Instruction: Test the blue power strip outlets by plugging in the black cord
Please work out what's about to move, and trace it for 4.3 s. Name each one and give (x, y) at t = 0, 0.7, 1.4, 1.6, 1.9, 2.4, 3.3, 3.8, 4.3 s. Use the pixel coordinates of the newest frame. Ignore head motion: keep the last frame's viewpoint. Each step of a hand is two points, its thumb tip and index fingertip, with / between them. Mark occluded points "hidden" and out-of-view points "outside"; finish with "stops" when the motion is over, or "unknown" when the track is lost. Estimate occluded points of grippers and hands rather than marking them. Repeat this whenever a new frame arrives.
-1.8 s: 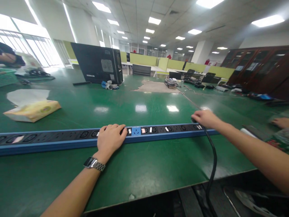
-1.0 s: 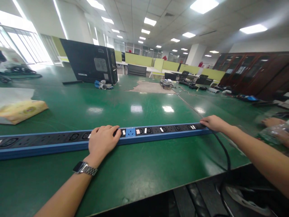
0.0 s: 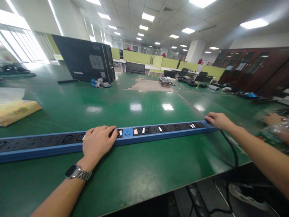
black power cord with plug: (236, 157) (234, 155) (223, 156) (216, 157) (216, 158) (182, 160) (152, 161) (146, 167) (102, 192)
left hand: (117, 129)/(116, 128) (117, 130)/(116, 128) (116, 129)/(115, 128) (116, 129)/(115, 128) (116, 129)/(116, 128) (117, 129)/(117, 129) (116, 130)/(116, 128) (125, 132)/(127, 140) (86, 131)/(86, 145)
right hand: (205, 118)/(207, 121) (200, 119)/(202, 121) (192, 118)/(194, 122) (182, 118)/(184, 122) (182, 120)/(185, 123) (154, 121)/(158, 125) (128, 124)/(129, 124) (125, 120)/(131, 123) (134, 122)/(139, 122)

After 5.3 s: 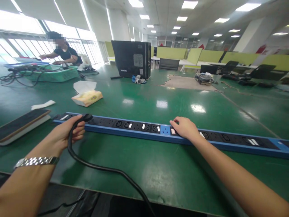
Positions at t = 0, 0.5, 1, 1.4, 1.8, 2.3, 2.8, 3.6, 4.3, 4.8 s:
black power cord with plug: (111, 169) (98, 166) (112, 167) (124, 168) (125, 165) (160, 169) (171, 174) (225, 179) (264, 191) (271, 193)
right hand: (171, 121)/(173, 124) (172, 121)/(174, 125) (172, 120)/(177, 127) (172, 121)/(177, 127) (173, 120)/(176, 126) (172, 119)/(175, 124) (170, 116)/(170, 118) (207, 121)/(206, 124) (246, 133)/(240, 133) (246, 133)/(242, 134)

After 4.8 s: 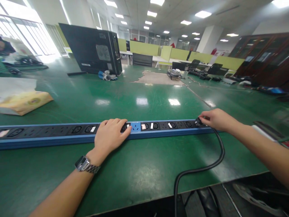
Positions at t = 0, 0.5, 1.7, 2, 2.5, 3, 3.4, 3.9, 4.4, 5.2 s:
black power cord with plug: (218, 162) (214, 155) (220, 153) (220, 152) (223, 148) (218, 153) (216, 148) (209, 148) (189, 151) (185, 156)
right hand: (201, 119)/(200, 120) (211, 107)/(210, 105) (225, 118)/(227, 118) (222, 119)/(225, 120) (219, 111)/(224, 113) (213, 119)/(218, 121) (198, 114)/(204, 116) (192, 121)/(199, 123) (166, 120)/(172, 124) (161, 121)/(170, 124)

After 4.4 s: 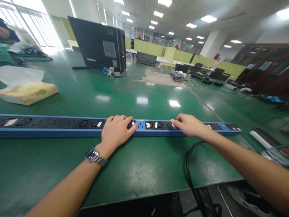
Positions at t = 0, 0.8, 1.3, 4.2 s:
black power cord with plug: (191, 151) (187, 156) (191, 152) (110, 184)
left hand: (135, 124)/(132, 120) (135, 125)/(131, 120) (135, 125)/(131, 121) (99, 122)/(95, 135)
right hand: (169, 120)/(175, 125) (164, 121)/(173, 125) (161, 121)/(169, 126) (147, 120)/(151, 125)

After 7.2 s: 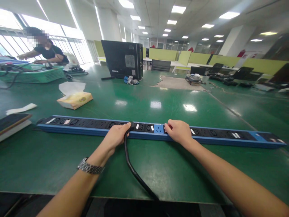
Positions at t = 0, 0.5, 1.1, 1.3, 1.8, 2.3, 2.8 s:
black power cord with plug: (133, 171) (160, 168) (161, 167) (158, 166) (167, 170) (214, 168) (205, 169)
left hand: (132, 122)/(128, 135) (163, 123)/(160, 136) (162, 123)/(160, 137) (162, 124)/(159, 137) (149, 121)/(149, 119) (152, 124)/(151, 122) (153, 124)/(151, 122)
right hand: (166, 123)/(170, 129) (172, 117)/(178, 126) (166, 116)/(169, 124) (155, 118)/(160, 124) (160, 119)/(160, 120) (190, 124)/(187, 126) (186, 125)/(186, 128)

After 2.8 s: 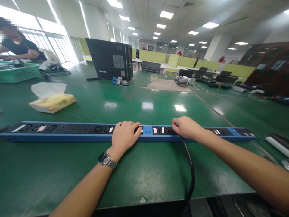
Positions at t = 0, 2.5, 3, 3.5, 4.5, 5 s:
black power cord with plug: (192, 168) (281, 170) (281, 172) (276, 176) (249, 175) (213, 168)
right hand: (174, 126)/(174, 129) (241, 126)/(238, 126) (235, 124)/(232, 126) (229, 128)/(230, 130) (209, 124)/(211, 128) (177, 122)/(179, 125)

